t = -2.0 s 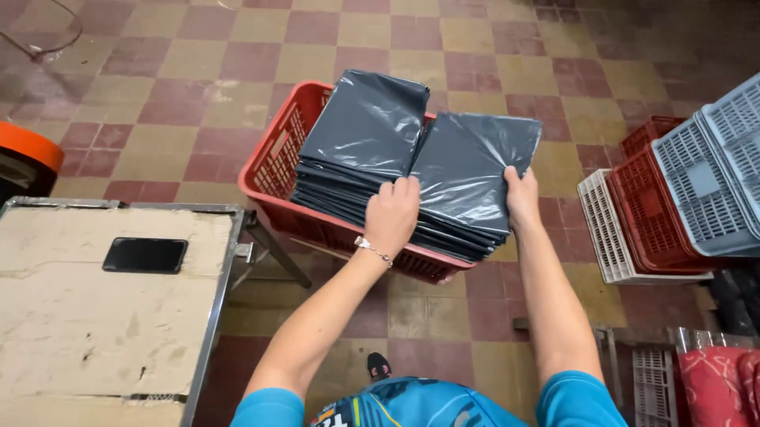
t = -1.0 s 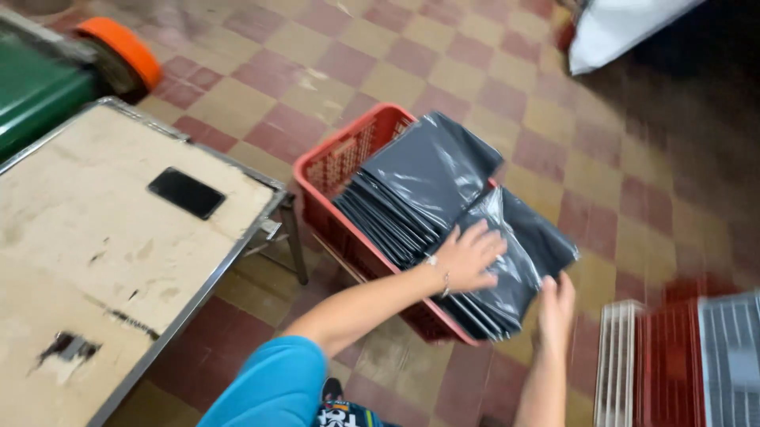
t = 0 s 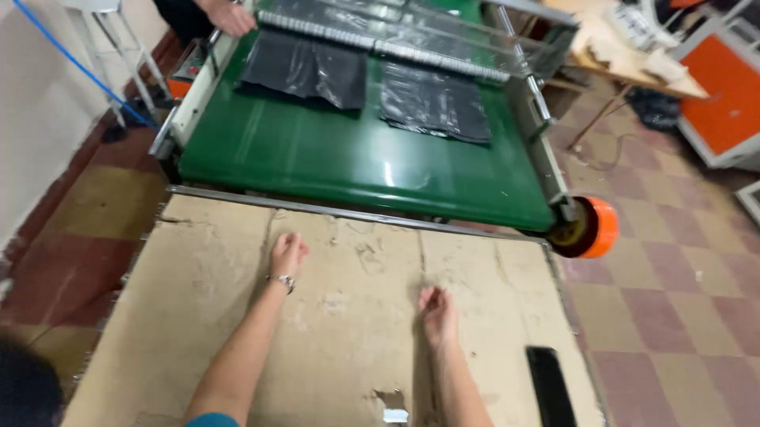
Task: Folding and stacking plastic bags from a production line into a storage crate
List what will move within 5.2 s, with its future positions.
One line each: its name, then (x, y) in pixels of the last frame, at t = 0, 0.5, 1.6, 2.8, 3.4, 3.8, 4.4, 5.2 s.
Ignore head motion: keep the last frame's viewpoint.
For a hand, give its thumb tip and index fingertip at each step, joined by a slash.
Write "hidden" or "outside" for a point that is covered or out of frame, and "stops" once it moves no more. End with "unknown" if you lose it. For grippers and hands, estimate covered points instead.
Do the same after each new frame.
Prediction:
black plastic bag: (305, 66) (286, 131) (247, 323) outside (270, 325) (271, 320) (249, 386) (244, 408)
black plastic bag: (433, 101) (438, 150) (460, 259) stops
left hand: (298, 233)/(299, 236) (264, 201)/(278, 210) (274, 423)/(253, 382) outside/(52, 325) (186, 294)/(175, 293) (218, 302)/(206, 291) (141, 326)/(175, 328) outside
right hand: (444, 291)/(437, 290) (441, 224)/(432, 235) (328, 393)/(338, 360) (391, 355)/(381, 354) (346, 255)/(355, 247) (330, 251)/(335, 221) (336, 408)/(325, 406) outside

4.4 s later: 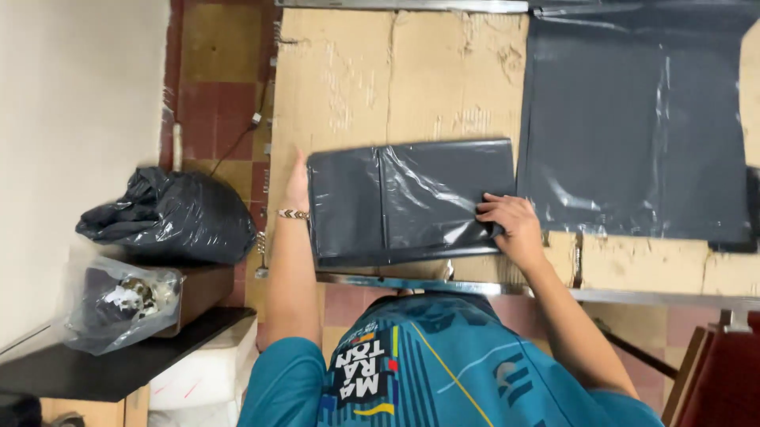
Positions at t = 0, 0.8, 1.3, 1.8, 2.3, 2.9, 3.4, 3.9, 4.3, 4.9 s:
black plastic bag: (410, 202) (405, 217) (433, 221) (367, 190) stops
black plastic bag: (635, 119) (635, 119) (635, 119) (625, 65) (658, 61) (657, 39) (638, 145) (624, 189) (547, 144) (561, 137)
left hand: (298, 154)/(324, 155) (378, 290)/(371, 281) (386, 204)/(372, 188) (470, 195)/(469, 163) (600, 236)/(590, 209) (562, 224)/(572, 187) (523, 287)/(531, 279) (584, 173)/(595, 155) (484, 99)/(476, 107) (566, 142)/(557, 116)
right hand: (487, 223)/(478, 221) (386, 282)/(381, 254) (467, 256)/(458, 252) (679, 174)/(727, 162) (708, 146)/(750, 106) (742, 122)/(739, 102) (756, 269)/outside outside (666, 86)/(657, 99) (639, 82)/(661, 76)

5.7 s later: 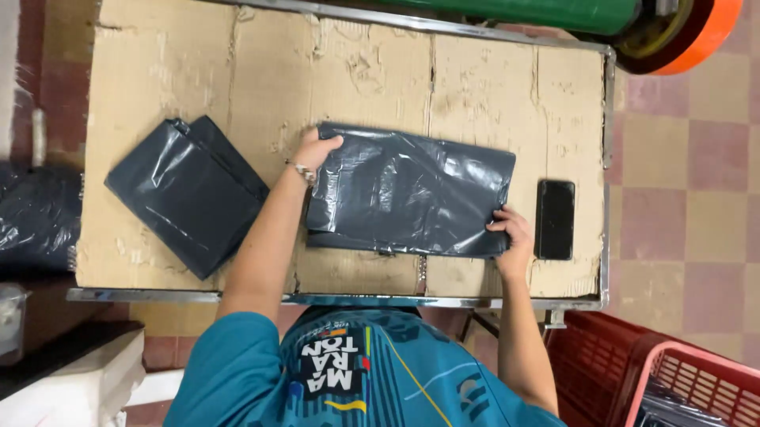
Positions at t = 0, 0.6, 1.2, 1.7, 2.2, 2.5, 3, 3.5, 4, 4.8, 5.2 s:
black plastic bag: (186, 193) (186, 193) (186, 193) (186, 193) (192, 201) (207, 198) (178, 207) (178, 207) (178, 207) (376, 286) outside
black plastic bag: (410, 192) (417, 198) (466, 222) (487, 243) (417, 221) (409, 239) (227, 190) (193, 194) (191, 190) (382, 302) outside
left hand: (344, 135)/(336, 131) (363, 249)/(356, 244) (430, 183)/(419, 184) (472, 213)/(461, 208) (177, 154)/(158, 144) (160, 154)/(159, 148) (86, 160)/(149, 158) (137, 155)/(118, 138) (175, 157)/(153, 129) (324, 309)/(319, 291) (395, 316)/(403, 302)
right hand: (487, 232)/(490, 227) (387, 273)/(389, 230) (481, 263)/(470, 257) (492, 271)/(500, 271) (455, 232)/(457, 231) (439, 251)/(444, 243) (256, 216)/(270, 206) (242, 234)/(264, 214) (172, 279)/(153, 260) (425, 332)/(444, 310) outside

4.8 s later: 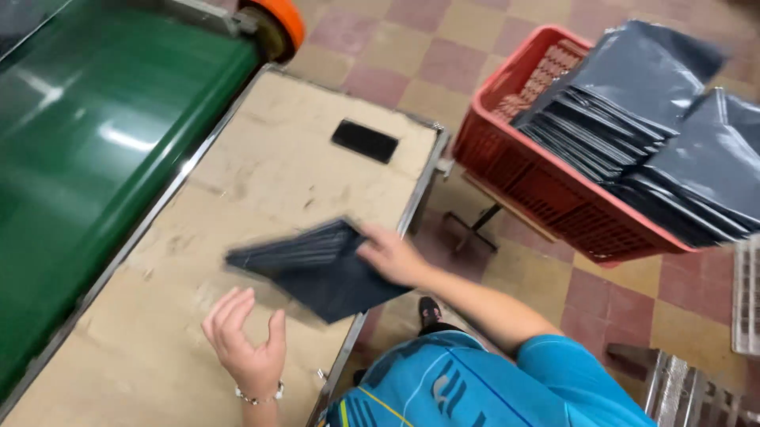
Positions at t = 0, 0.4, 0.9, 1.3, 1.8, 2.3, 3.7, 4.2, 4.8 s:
black plastic bag: (323, 273) (666, 48) (647, 90) hidden hidden hidden hidden hidden hidden
black plastic bag: (323, 268) (670, 43) (650, 85) hidden hidden hidden hidden hidden hidden
black plastic bag: hidden hidden hidden hidden hidden hidden outside (77, 376) (149, 385)
black plastic bag: hidden hidden hidden hidden hidden hidden (91, 112) (208, 157) (208, 157)
left hand: (278, 303)/(255, 298) (345, 265)/(337, 255) (372, 249)/(362, 238) (333, 302)/(319, 291) outside outside (66, 335)/(87, 332) outside outside
right hand: (358, 243)/(352, 224) (701, 51)/(697, 56) (676, 87)/(691, 92) unknown

